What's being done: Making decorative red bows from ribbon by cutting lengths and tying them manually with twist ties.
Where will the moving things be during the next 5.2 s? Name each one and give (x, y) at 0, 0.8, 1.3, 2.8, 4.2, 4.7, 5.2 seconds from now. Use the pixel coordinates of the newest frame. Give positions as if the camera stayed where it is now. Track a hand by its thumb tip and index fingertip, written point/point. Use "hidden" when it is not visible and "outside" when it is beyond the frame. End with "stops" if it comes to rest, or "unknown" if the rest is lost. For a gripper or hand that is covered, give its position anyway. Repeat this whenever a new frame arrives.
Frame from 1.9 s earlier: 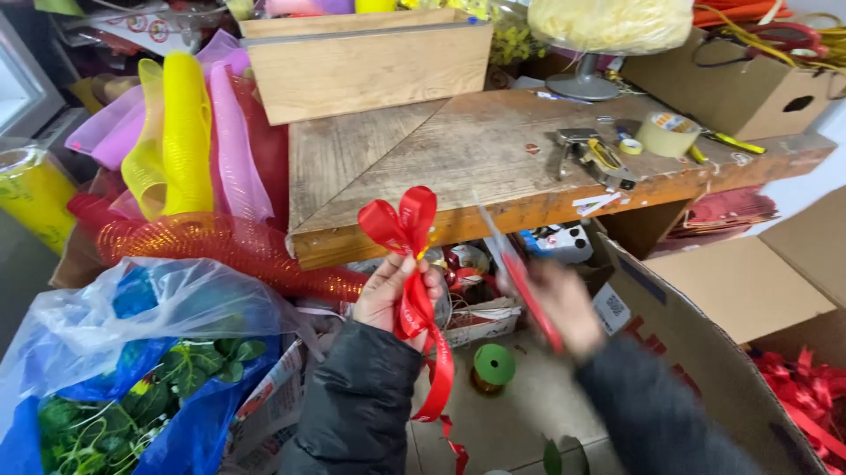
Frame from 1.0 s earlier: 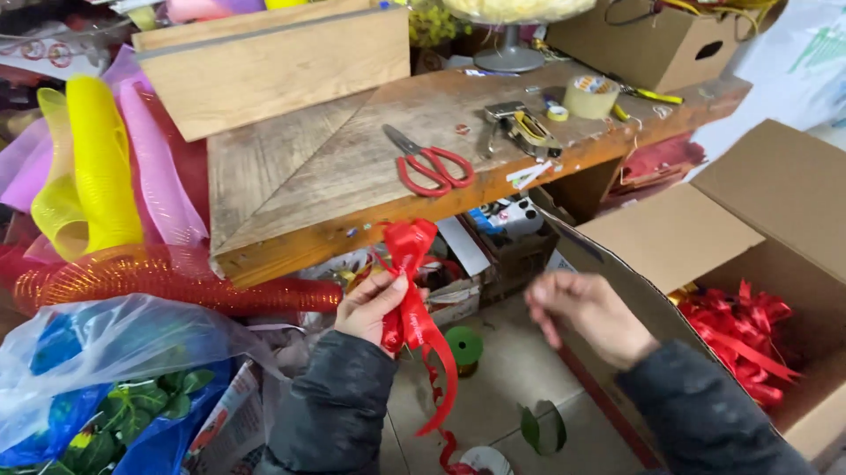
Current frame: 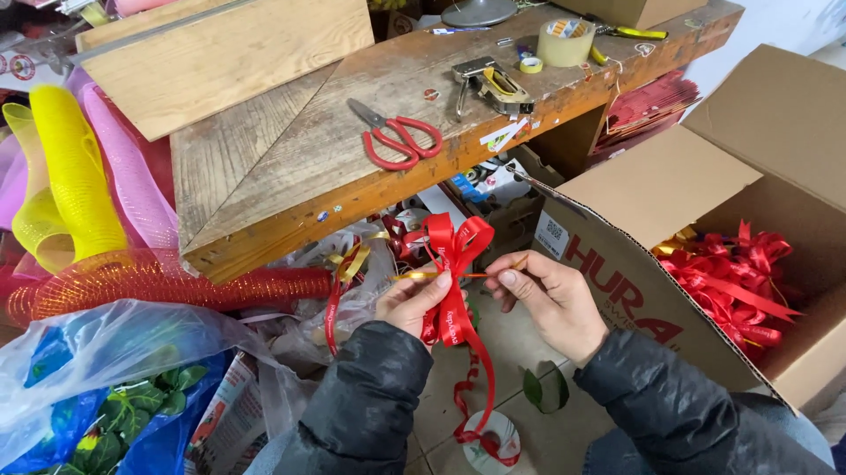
red ribbon bow with gold twist tie: (453, 274) (483, 283) (478, 277) (493, 282) hidden hidden (510, 263)
left hand: (450, 277)/(440, 273) (462, 294)/(459, 270) (477, 274)/(470, 261) (496, 279)/(485, 269) unknown
right hand: (504, 275)/(491, 275) (482, 294)/(473, 295) (515, 261)/(507, 264) (504, 281)/(500, 279) unknown

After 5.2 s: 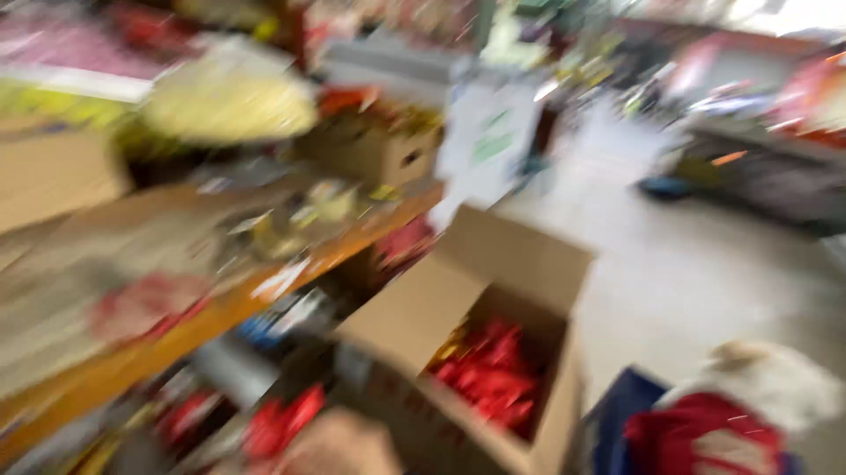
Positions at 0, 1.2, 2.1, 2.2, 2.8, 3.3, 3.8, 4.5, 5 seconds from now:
red ribbon bow with gold twist tie: (280, 425) (304, 468) (279, 460) (292, 467) (300, 474) outside (286, 468) (291, 465) outside
left hand: (317, 431)/(321, 420) outside outside/(270, 470) outside/(288, 472) outside outside outside/(268, 465) (285, 474)/(272, 459) outside/(287, 469)
right hand: outside/(325, 468) (316, 458)/outside (310, 462)/(300, 447) outside/(287, 464) outside/(291, 474) (448, 366)/(443, 368) (431, 388)/(433, 389) outside/(299, 446) (317, 441)/(299, 434)

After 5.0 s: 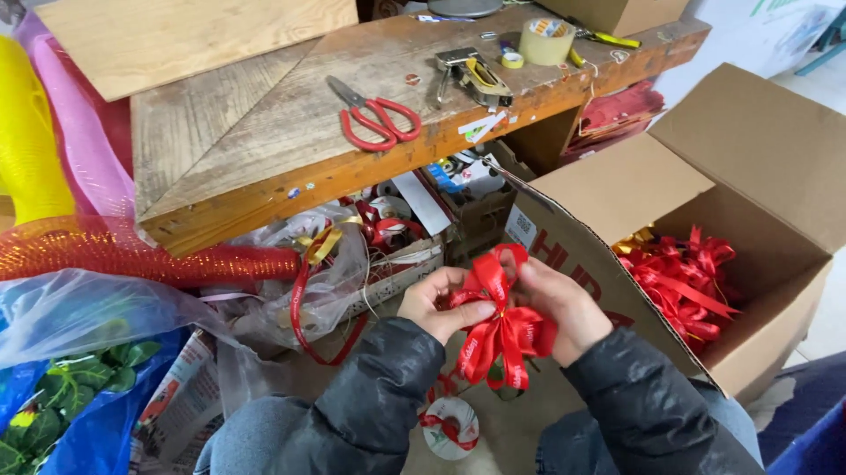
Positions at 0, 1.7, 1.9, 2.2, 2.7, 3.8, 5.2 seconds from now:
red ribbon bow with gold twist tie: (501, 314) hidden (449, 289) (489, 302) (490, 325) (494, 337) (518, 303)

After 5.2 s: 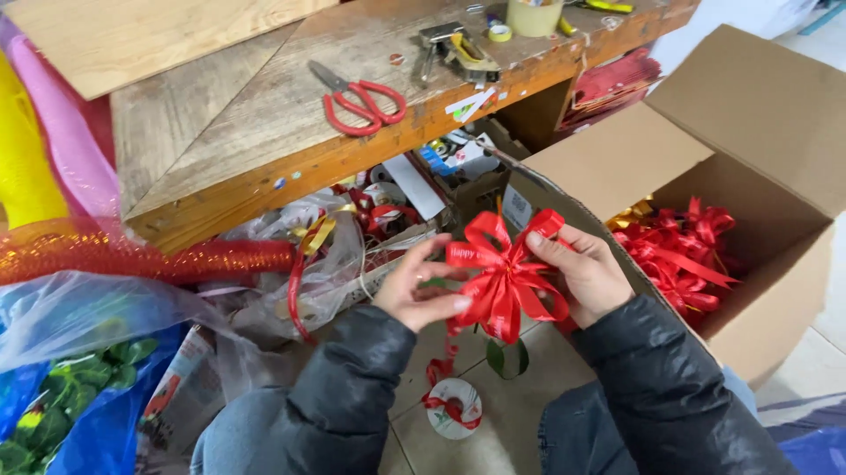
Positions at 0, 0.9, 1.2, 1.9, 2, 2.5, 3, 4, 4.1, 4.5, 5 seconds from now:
red-handled scissors: (354, 99) (354, 99) (354, 99) (369, 120) (380, 130) (472, 302) (455, 317) (459, 320) (459, 320) (465, 320) (450, 328)
red ribbon bow with gold twist tie: (508, 269) (404, 303) (343, 273) (328, 272) (332, 273) (376, 250) (384, 247) (387, 256) (386, 256) (377, 245) (318, 216)
left hand: (464, 306)/(443, 235) (404, 262)/(410, 246) (342, 242)/(346, 218) (334, 246)/(328, 211) (337, 244)/(327, 206) (388, 259)/(370, 197) (407, 268)/(383, 198) (408, 275)/(387, 203) (408, 275)/(387, 203) (395, 258)/(369, 199) (355, 229)/(334, 181)
right hand: (525, 235)/(524, 239) (548, 224)/(548, 208) (469, 189)/(466, 179) (383, 147)/(391, 135) (404, 159)/(395, 150) (489, 312)/(450, 315) (469, 325)/(435, 337) (475, 332)/(456, 356) (475, 329)/(461, 358) (485, 320)/(449, 340) (482, 321)/(432, 350)

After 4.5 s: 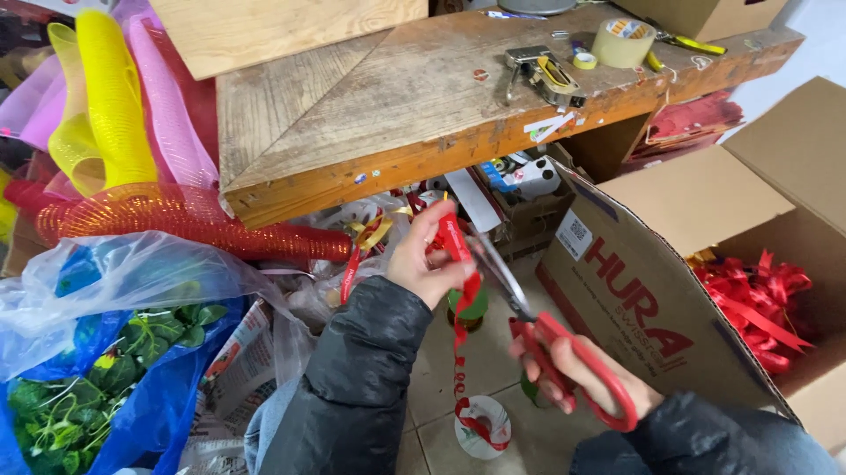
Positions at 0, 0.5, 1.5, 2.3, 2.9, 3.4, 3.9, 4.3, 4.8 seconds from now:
red-handled scissors: (542, 336) (528, 343) (536, 331) (535, 334) (499, 208) (410, 117) (425, 124) stops
red ribbon bow with gold twist tie: (453, 251) (407, 215) (454, 223) (450, 224) (371, 245) (385, 236) (784, 176) hidden hidden
red ribbon strand trailing from white spool: (460, 369) (460, 369) (460, 369) (460, 369) (460, 369) (460, 369) (460, 369) (460, 369) (444, 347)
left hand: (470, 266)/(451, 205) (446, 232)/(422, 183) (489, 265)/(456, 201) (483, 265)/(452, 201) (334, 211)/(372, 212) (325, 199)/(381, 212) (375, 201)/(415, 219) (380, 211)/(420, 222) (346, 219)/(393, 233)
right hand: (557, 340)/(509, 355) (555, 341)/(491, 362) (548, 329)/(499, 360) (541, 334)/(511, 372) (498, 216)/(529, 221) (433, 173)/(393, 136) (789, 197)/(775, 206) (492, 327)/(490, 317) (462, 380)/(466, 345)

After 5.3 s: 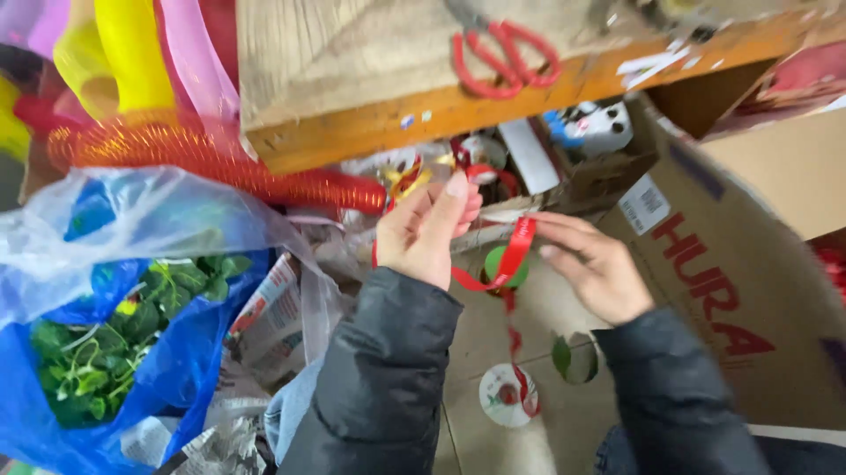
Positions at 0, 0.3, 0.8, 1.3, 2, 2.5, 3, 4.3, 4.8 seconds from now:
red ribbon strand trailing from white spool: (513, 257) (583, 237) (638, 242) (766, 315) (623, 307) (626, 310) (663, 271) (662, 291) (622, 269)
left hand: (463, 182)/(473, 190) (574, 237)/(567, 215) (586, 255)/(585, 247) (655, 377)/(665, 337) (647, 366)/(650, 319) (661, 391)/(685, 330) (621, 305)/(613, 298) (628, 322)/(620, 299) (617, 291)/(599, 285)
right hand: (543, 251)/(532, 229) (638, 242)/(620, 200) (707, 252)/(687, 212) outside (638, 283)/(623, 273) (624, 284)/(616, 269) (679, 261)/(670, 269) (652, 278)/(657, 267) (644, 277)/(636, 263)

